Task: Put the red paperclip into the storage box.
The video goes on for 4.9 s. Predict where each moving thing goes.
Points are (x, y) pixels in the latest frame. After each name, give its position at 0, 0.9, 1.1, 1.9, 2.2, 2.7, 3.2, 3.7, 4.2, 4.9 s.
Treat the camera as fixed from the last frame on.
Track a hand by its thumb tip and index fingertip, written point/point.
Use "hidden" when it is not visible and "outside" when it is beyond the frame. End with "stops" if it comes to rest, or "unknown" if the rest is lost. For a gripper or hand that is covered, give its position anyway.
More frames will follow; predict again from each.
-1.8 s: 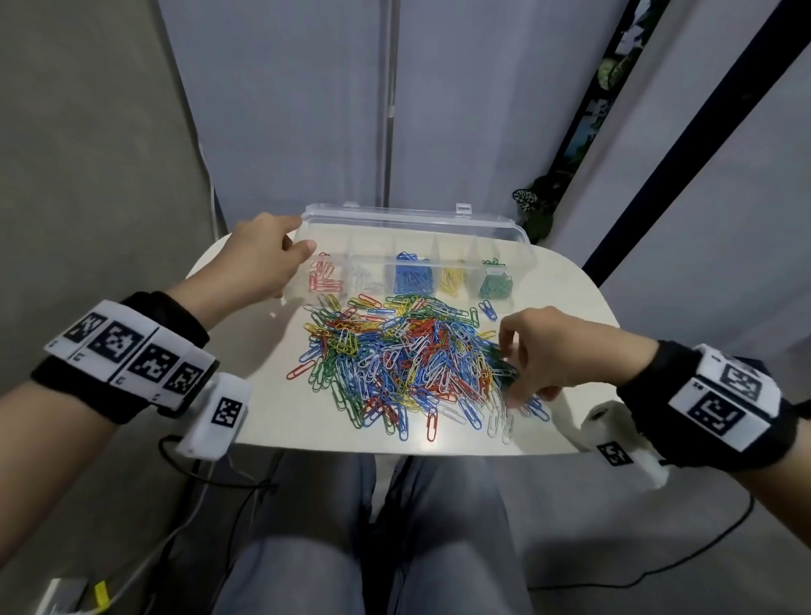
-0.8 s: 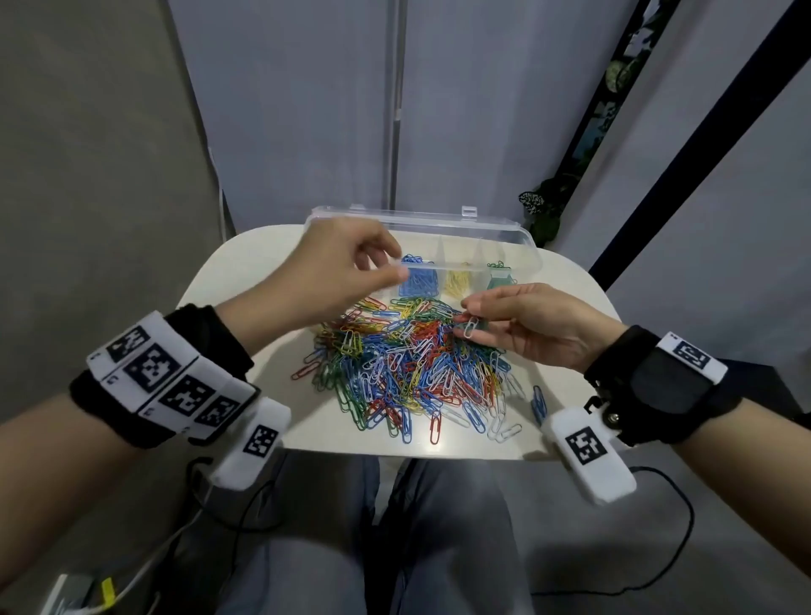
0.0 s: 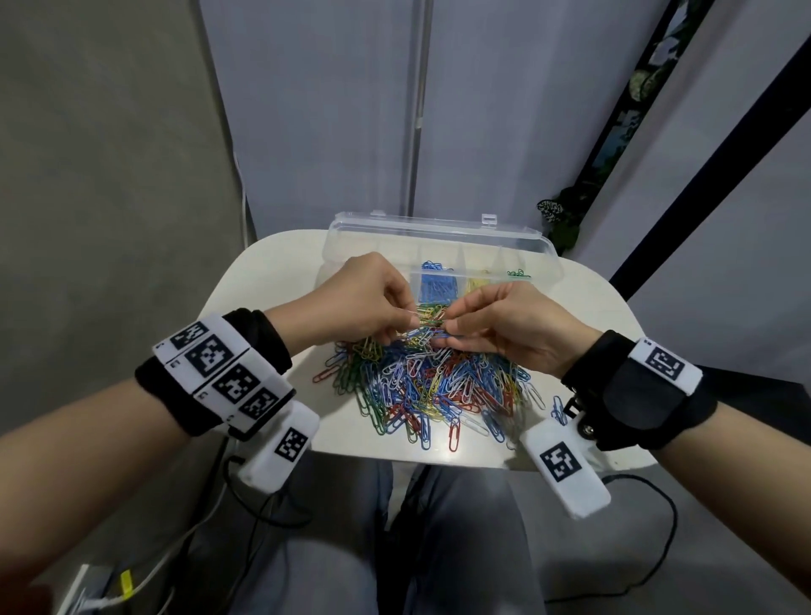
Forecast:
green paperclips: (433, 325) (426, 308) (423, 308) (436, 316) (435, 314) (434, 311) (433, 307) (532, 258) hidden hidden
left hand: (418, 323)/(410, 323) (412, 309)/(409, 316) (418, 320)/(412, 319) (424, 320)/(415, 315) (415, 310)/(413, 304) (391, 324)/(403, 328) (422, 310)/(429, 290) (426, 334)/(440, 313) (453, 349)/(462, 319) (425, 348)/(425, 334)
right hand: (452, 336)/(447, 321) (439, 312)/(435, 312) (435, 317)/(431, 305) (446, 325)/(447, 322) (480, 316)/(479, 311) (474, 321)/(468, 311) (439, 312)/(437, 305) (537, 252)/(537, 251) (491, 334)/(484, 315) (485, 318)/(487, 317)

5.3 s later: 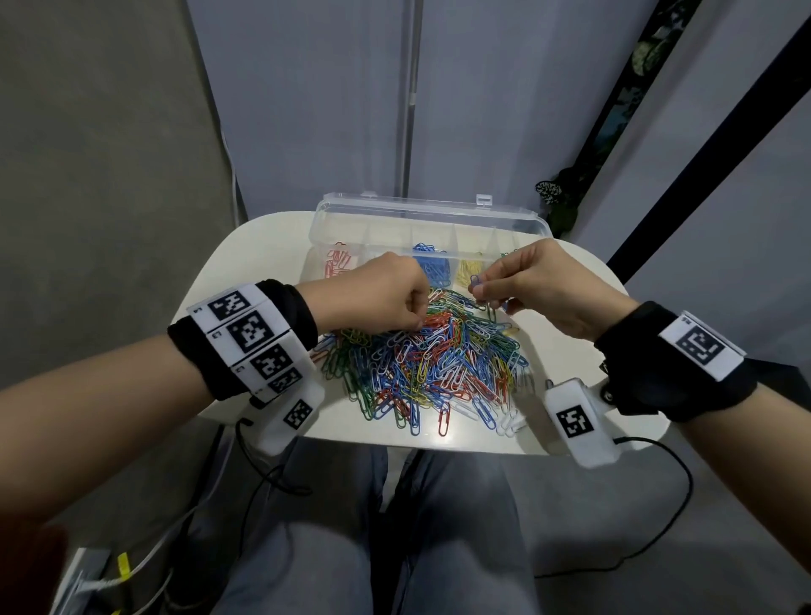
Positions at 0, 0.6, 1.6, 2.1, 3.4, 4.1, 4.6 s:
blue paperclip: (476, 285) (442, 296) hidden hidden hidden hidden hidden
left hand: (419, 324)/(418, 320) (436, 304)/(434, 298) (378, 327)/(384, 306) (320, 234)/(304, 208) (328, 223)/(316, 204) stops
right hand: (472, 294)/(473, 293) (442, 295)/(447, 289) (419, 299)/(411, 284) (401, 312)/(399, 313) (415, 300)/(417, 299) (423, 218)/(432, 208) (379, 309)/(390, 302)

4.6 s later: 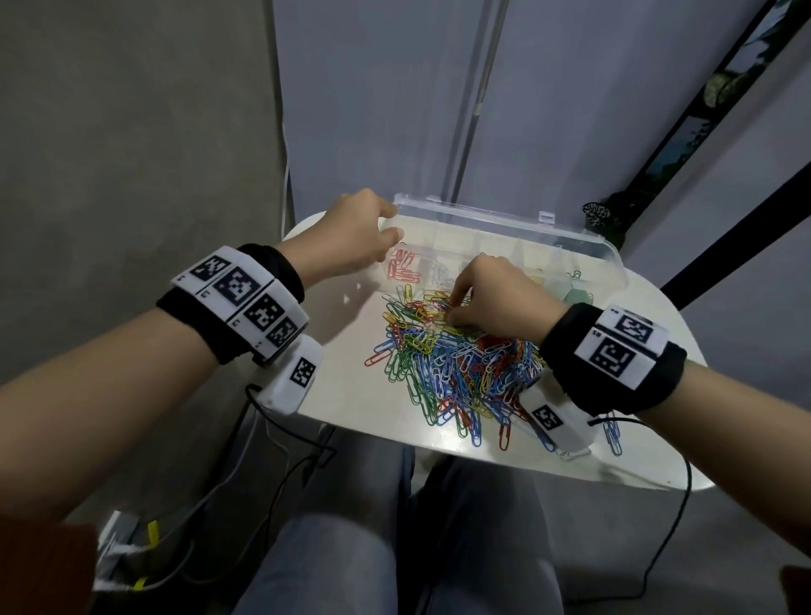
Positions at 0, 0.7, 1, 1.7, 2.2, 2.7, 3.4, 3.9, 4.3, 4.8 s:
red paperclip: hidden hidden hidden hidden (492, 338) (487, 325) (448, 255) (445, 274) (452, 283) (461, 231)
red paperclip: hidden hidden hidden hidden hidden hidden (445, 270) (430, 285) (432, 297) (409, 245)
left hand: (402, 224)/(392, 202) (401, 224)/(393, 202) (400, 224)/(392, 204) (400, 226)/(392, 203) (399, 225)/(392, 202) (398, 225)/(389, 200) (399, 227)/(394, 203) (438, 306)/(424, 300) (428, 313)/(421, 315) (414, 221)/(403, 228)
right hand: (441, 315)/(452, 310) (479, 295)/(478, 302) (505, 285)/(493, 279) (452, 216)/(454, 206) (500, 336)/(488, 323) (494, 331)/(489, 324) (449, 271)/(450, 270) (442, 286)/(441, 286) (452, 296)/(453, 294) (471, 235)/(470, 236)

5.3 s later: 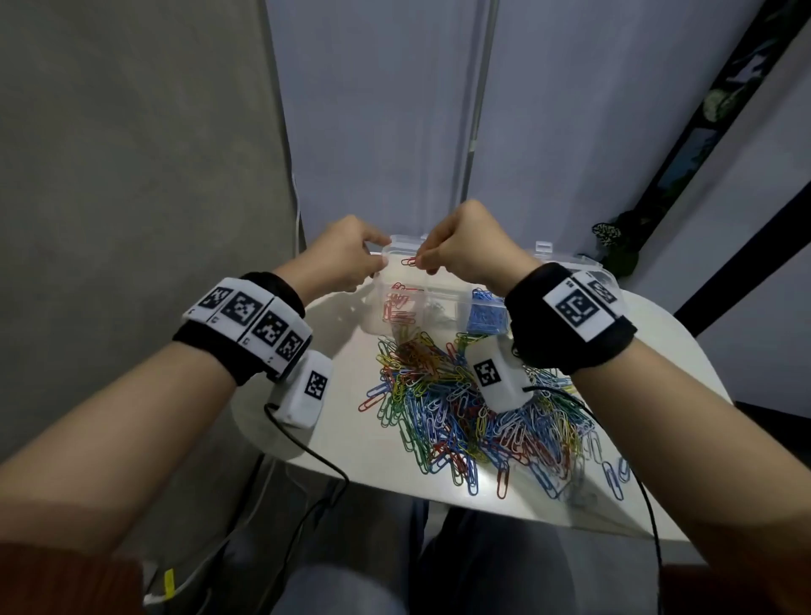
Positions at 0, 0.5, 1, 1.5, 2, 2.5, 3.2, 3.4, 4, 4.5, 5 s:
red paperclip: (412, 261) (408, 289) (408, 289) hidden hidden hidden hidden hidden hidden hidden hidden
red paperclip: hidden hidden hidden hidden (437, 340) (453, 320) (461, 291) (462, 291) (461, 316) (453, 338) (434, 319)
yellow paperclip: hidden hidden hidden hidden hidden hidden (469, 308) (466, 306) (495, 313) hidden hidden
left hand: (388, 255)/(388, 236) (381, 255)/(384, 236) (380, 258)/(381, 241) (427, 360)/(440, 338) (440, 348)/(437, 336) (455, 331)/(447, 321) (463, 297)/(456, 295) (464, 295)/(456, 296) (462, 313)/(452, 316) (453, 331)/(448, 334) (429, 310)/(426, 317)
right hand: (414, 262)/(419, 264) (464, 257)/(461, 249) (475, 331)/(462, 318) (469, 330)/(464, 322) (470, 331)/(462, 319) (454, 339)/(454, 323) (467, 314)/(470, 310) (470, 311)/(470, 302) (499, 314)/(505, 315) (538, 291)/(545, 286) (561, 305)/(565, 300)

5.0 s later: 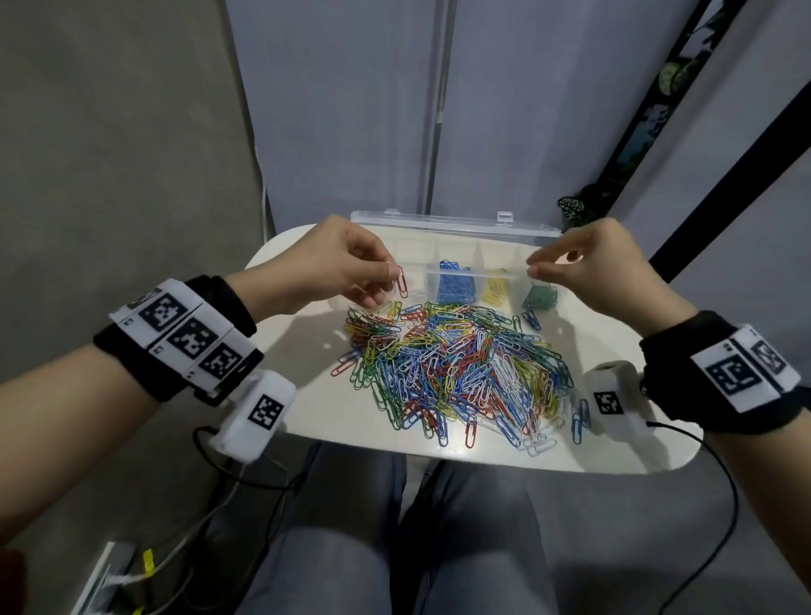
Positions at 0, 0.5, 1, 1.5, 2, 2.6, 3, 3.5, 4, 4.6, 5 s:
red paperclip: (402, 283) (381, 256) (352, 258) hidden hidden hidden hidden hidden hidden hidden hidden
white paperclip: hidden hidden (356, 259) (417, 240) hidden hidden hidden hidden hidden hidden hidden
left hand: (397, 274)/(394, 282) (381, 249)/(377, 260) (349, 250)/(343, 256) (371, 311)/(364, 293) (414, 374)/(427, 321) (428, 381)/(437, 334) (445, 370)/(444, 324) (448, 364)/(449, 333) (441, 323)/(439, 312) (426, 303)/(426, 293) (423, 304)/(419, 294)
right hand: (523, 267)/(527, 262) (388, 259)/(389, 253) (355, 271)/(358, 264) (420, 239)/(422, 235) (542, 346)/(540, 321) (517, 382)/(507, 358) (512, 382)/(514, 353) (519, 366)/(529, 319) (494, 331)/(500, 312) (463, 307)/(466, 301) (452, 306)/(452, 293)

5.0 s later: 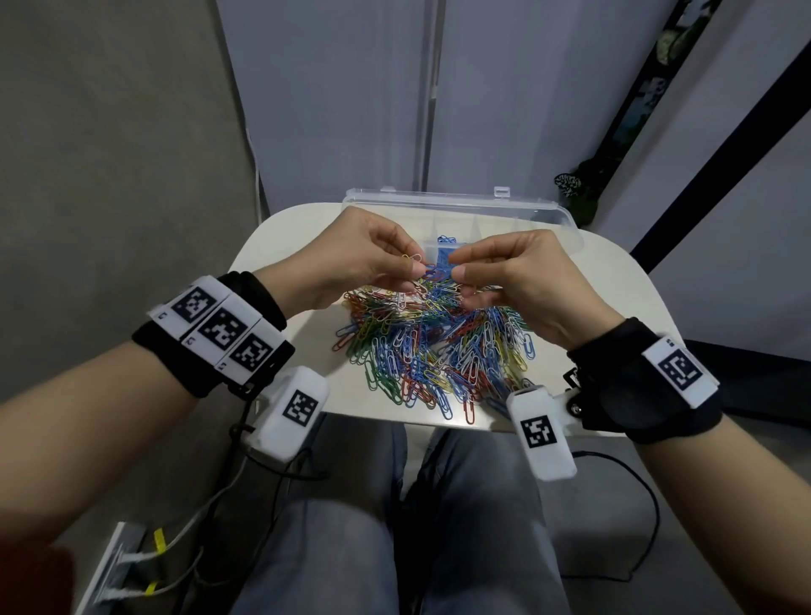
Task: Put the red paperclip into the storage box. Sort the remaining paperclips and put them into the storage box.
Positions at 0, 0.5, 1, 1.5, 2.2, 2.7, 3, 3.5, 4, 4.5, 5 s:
blue paperclips: (441, 270) (446, 276) (439, 282) (472, 209) hidden hidden hidden hidden hidden hidden hidden
red paperclip: (419, 261) (419, 270) (411, 267) (411, 271) (415, 263) (374, 217) hidden hidden hidden hidden hidden
white paperclip: hidden hidden hidden hidden (407, 293) (356, 293) (355, 270) (387, 279) (432, 276) hidden hidden
yellow paperclip: hidden hidden hidden hidden hidden hidden hidden hidden (427, 282) (381, 237) (485, 222)
left hand: (421, 276)/(418, 267) (416, 280)/(412, 271) (415, 281)/(409, 270) (407, 281)/(403, 272) (406, 279)/(401, 262) (351, 271)/(344, 258) (354, 257)/(342, 245) (374, 276)/(372, 265) (422, 275)/(418, 263) (381, 251)/(373, 236) (480, 220)/(481, 201)
right hand: (451, 277)/(451, 265) (453, 279)/(456, 280) (449, 287)/(452, 289) (474, 195)/(476, 200) (421, 263)/(423, 255) (377, 205)/(379, 200) (364, 245)/(374, 244) (401, 273)/(403, 253) (437, 265)/(446, 269) (406, 207)/(428, 209) (526, 242)/(547, 214)

